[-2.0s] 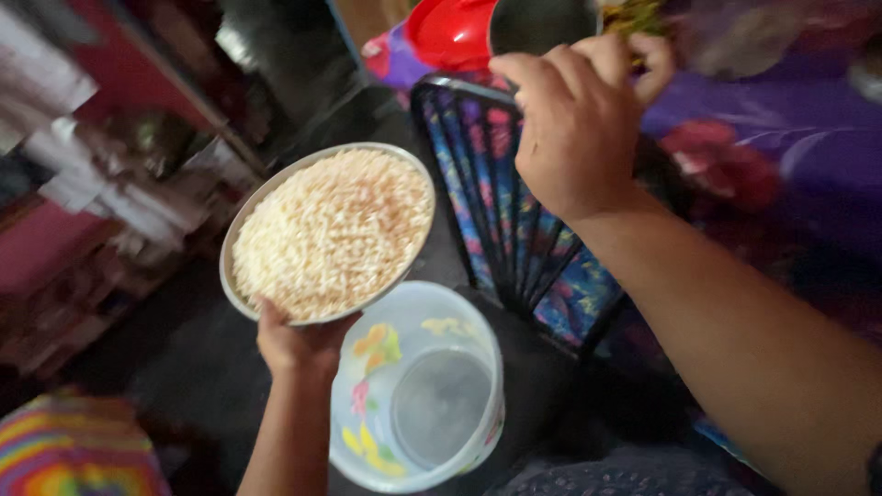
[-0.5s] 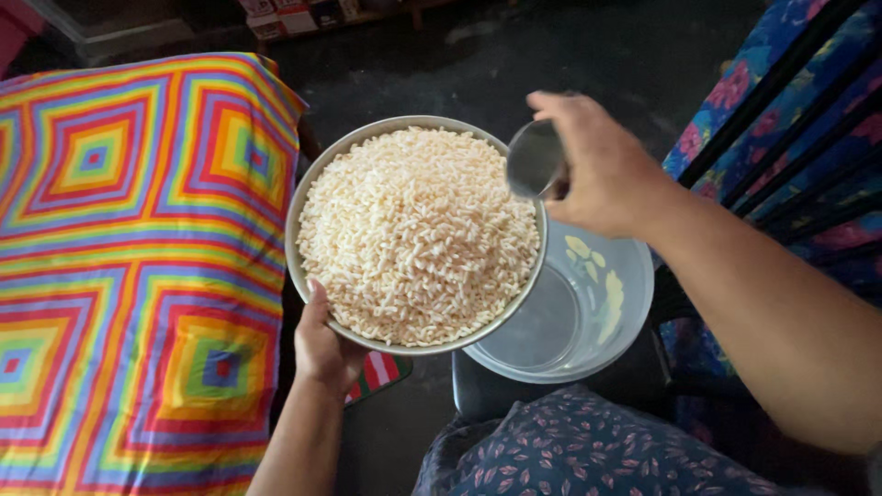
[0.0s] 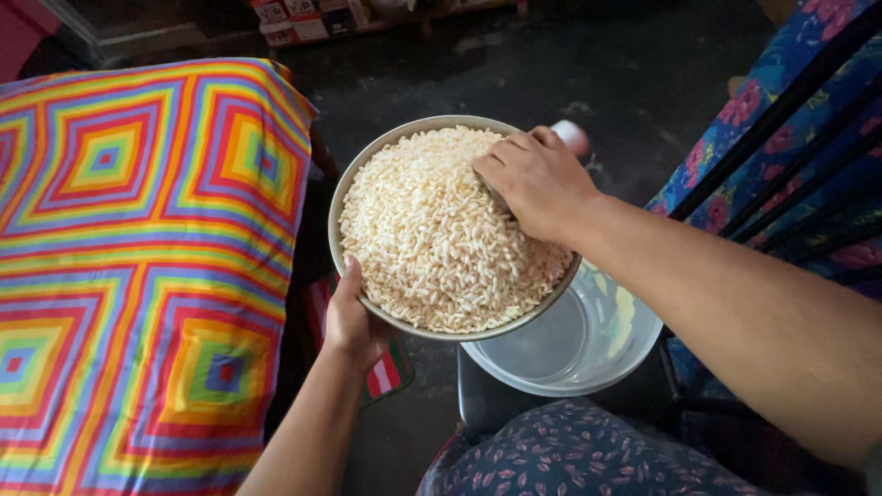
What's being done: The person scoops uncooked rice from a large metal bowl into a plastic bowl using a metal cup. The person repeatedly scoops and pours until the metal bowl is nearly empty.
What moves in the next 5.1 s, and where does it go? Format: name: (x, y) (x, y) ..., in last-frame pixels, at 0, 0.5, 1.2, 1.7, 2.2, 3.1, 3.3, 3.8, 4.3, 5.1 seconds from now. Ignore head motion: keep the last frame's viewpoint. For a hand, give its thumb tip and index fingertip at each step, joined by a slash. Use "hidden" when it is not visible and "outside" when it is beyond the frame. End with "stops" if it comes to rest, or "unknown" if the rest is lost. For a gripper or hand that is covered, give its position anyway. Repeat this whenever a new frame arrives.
large metal bowl of rice: (455, 227) (466, 228) (424, 211) (438, 216) (459, 226) (466, 229) (446, 221) (431, 212) (441, 215) (465, 225)
small steel cup: (531, 172) (542, 144) (660, 226) (642, 174) (577, 158) (586, 144) (626, 183) (655, 198) (595, 142) (492, 189)
left hand: (351, 260)/(388, 253) (357, 258)/(397, 247) (327, 251)/(368, 239) (339, 260)/(376, 248) (356, 258)/(389, 247) (361, 260)/(401, 251) (349, 260)/(389, 247) (341, 259)/(379, 244) (348, 262)/(383, 249) (363, 261)/(397, 252)
right hand: (512, 191)/(476, 165) (538, 192)/(534, 104) (602, 249)/(601, 244) (607, 169)/(654, 103) (569, 170)/(538, 147) (568, 198)/(588, 113) (622, 224)/(631, 149) (645, 206)/(622, 194) (608, 178)/(594, 103) (511, 225)/(479, 152)

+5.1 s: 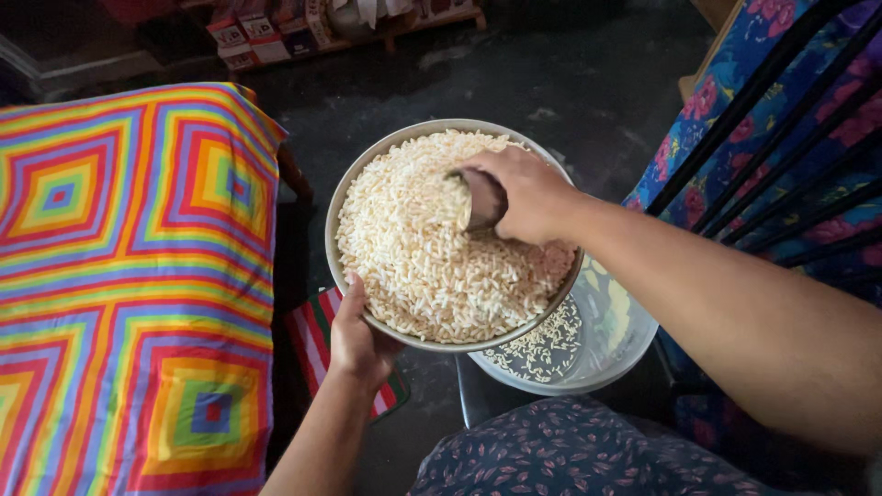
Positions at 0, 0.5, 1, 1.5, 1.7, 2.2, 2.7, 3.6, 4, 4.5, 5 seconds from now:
large metal bowl of rice: (453, 236) (426, 229) (371, 226) (390, 228) (406, 233) (432, 230) (435, 233) (399, 228) (404, 229) stops
small steel cup: (478, 198) (578, 132) (618, 192) (578, 149) (528, 174) (484, 197) (492, 156) (592, 165) (509, 179) (461, 217) (562, 168)
left hand: (353, 278)/(386, 266) (331, 278)/(369, 262) (291, 283)/(322, 260) (302, 285)/(335, 262) (307, 285)/(345, 268) (329, 275)/(366, 257) (333, 278)/(369, 260) (311, 288)/(347, 269) (320, 291)/(355, 273) (321, 286)/(353, 267) (321, 290)/(358, 273)
right hand: (499, 233)/(463, 163) (565, 188)/(574, 99) (619, 201)/(590, 196) (583, 187)/(573, 113) (543, 198)/(510, 141) (505, 218)/(456, 183) (505, 211)/(482, 132) (605, 190)/(580, 133) (525, 188)/(494, 150) (482, 246)/(448, 189) (559, 217)/(556, 147)

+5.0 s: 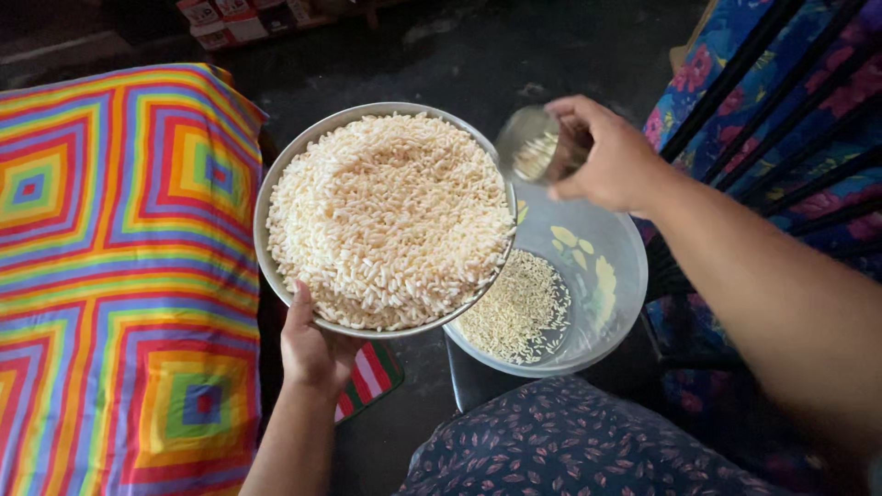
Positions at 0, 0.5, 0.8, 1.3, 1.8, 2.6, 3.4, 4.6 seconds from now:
small steel cup: (540, 146) (607, 185) (541, 154) (446, 189) (412, 178) (602, 192) (466, 132) (527, 112)
right hand: (539, 197)/(533, 124) (602, 195)/(585, 192) (560, 165)/(525, 125) (450, 192)/(418, 181) (421, 221)/(407, 142) (622, 201)/(588, 171) (468, 130)/(441, 113) (540, 164)/(532, 74)

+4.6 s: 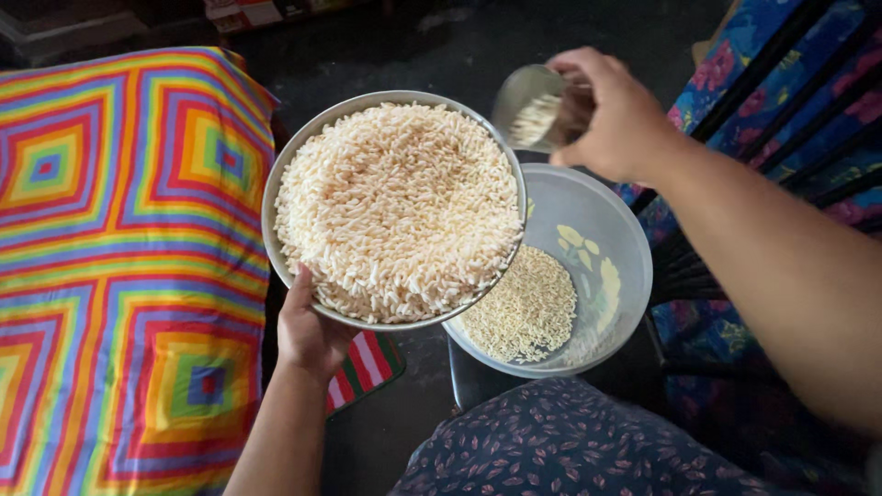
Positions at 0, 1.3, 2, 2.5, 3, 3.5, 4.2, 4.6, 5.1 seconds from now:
small steel cup: (542, 110) (471, 229) (446, 169) (587, 150) (624, 188) (491, 112) (407, 197) (518, 107) (617, 224)
right hand: (552, 163)/(549, 71) (477, 268)/(477, 207) (441, 210)/(458, 131) (598, 190)/(590, 119) (628, 190)/(605, 177) (498, 112)/(469, 96) (427, 228)/(408, 155) (520, 167)/(508, 81) (626, 245)/(616, 204)

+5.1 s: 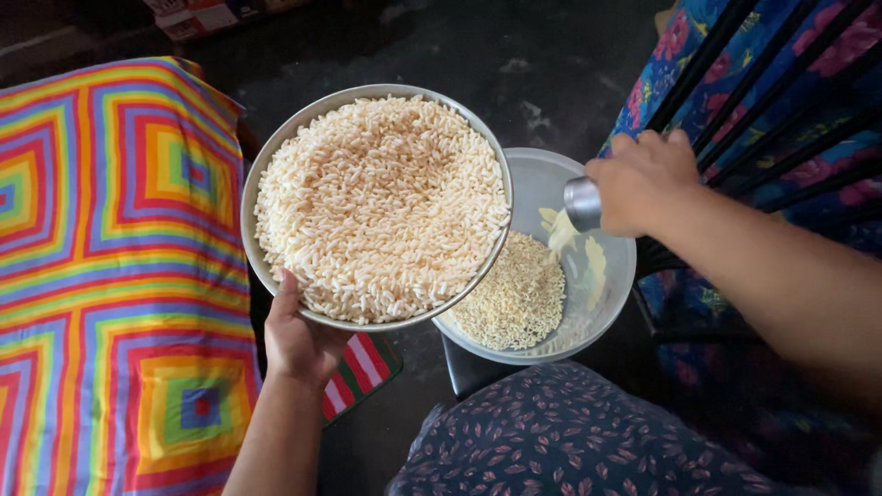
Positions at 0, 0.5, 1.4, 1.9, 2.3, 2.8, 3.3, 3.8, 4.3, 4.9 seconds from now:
large metal bowl of rice: (376, 208) (381, 205) (409, 209) (397, 211) (381, 211) (386, 211) (387, 208) (392, 209) (393, 213) (379, 209)
small steel cup: (595, 201) (553, 124) (415, 202) (470, 128) (588, 192) (558, 229) (483, 137) (423, 194) (438, 143) (592, 147)
left hand: (283, 271)/(322, 249) (284, 270)/(324, 250) (305, 258)/(343, 244) (288, 258)/(333, 243) (280, 265)/(322, 246) (284, 265)/(323, 248) (282, 261)/(321, 245) (289, 262)/(329, 247) (291, 266)/(332, 253) (280, 261)/(318, 240)
right hand: (606, 222)/(593, 182) (566, 141)/(542, 87) (441, 223)/(397, 176) (478, 191)/(444, 99) (621, 215)/(564, 170) (574, 270)/(566, 215) (496, 153)/(468, 116) (441, 206)/(408, 186) (447, 196)/(434, 116) (617, 167)/(580, 117)

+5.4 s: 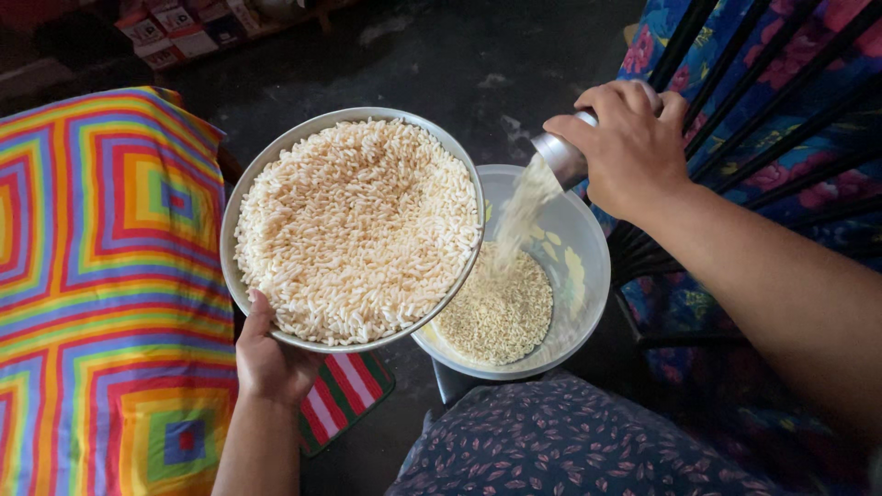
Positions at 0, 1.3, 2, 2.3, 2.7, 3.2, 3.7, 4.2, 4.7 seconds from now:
large metal bowl of rice: (353, 229) (364, 220) (372, 220) (368, 220) stops
small steel cup: (576, 147) (438, 157) (395, 213) (377, 175) (436, 131) (558, 184) (555, 169) (441, 184) (385, 234)
left hand: (256, 290)/(295, 268) (261, 276)/(269, 260) (253, 253)/(257, 241) (248, 257)/(252, 241) (251, 257)/(257, 239) (252, 258)/(253, 237) (249, 254)/(252, 235) stops
right hand: (587, 158)/(552, 133) (463, 167)/(417, 136) (417, 243)/(369, 194) (390, 220)/(382, 144) (452, 180)/(436, 101) (560, 212)/(544, 163) (562, 172)/(543, 163) (452, 203)/(419, 187) (403, 252)/(371, 213)

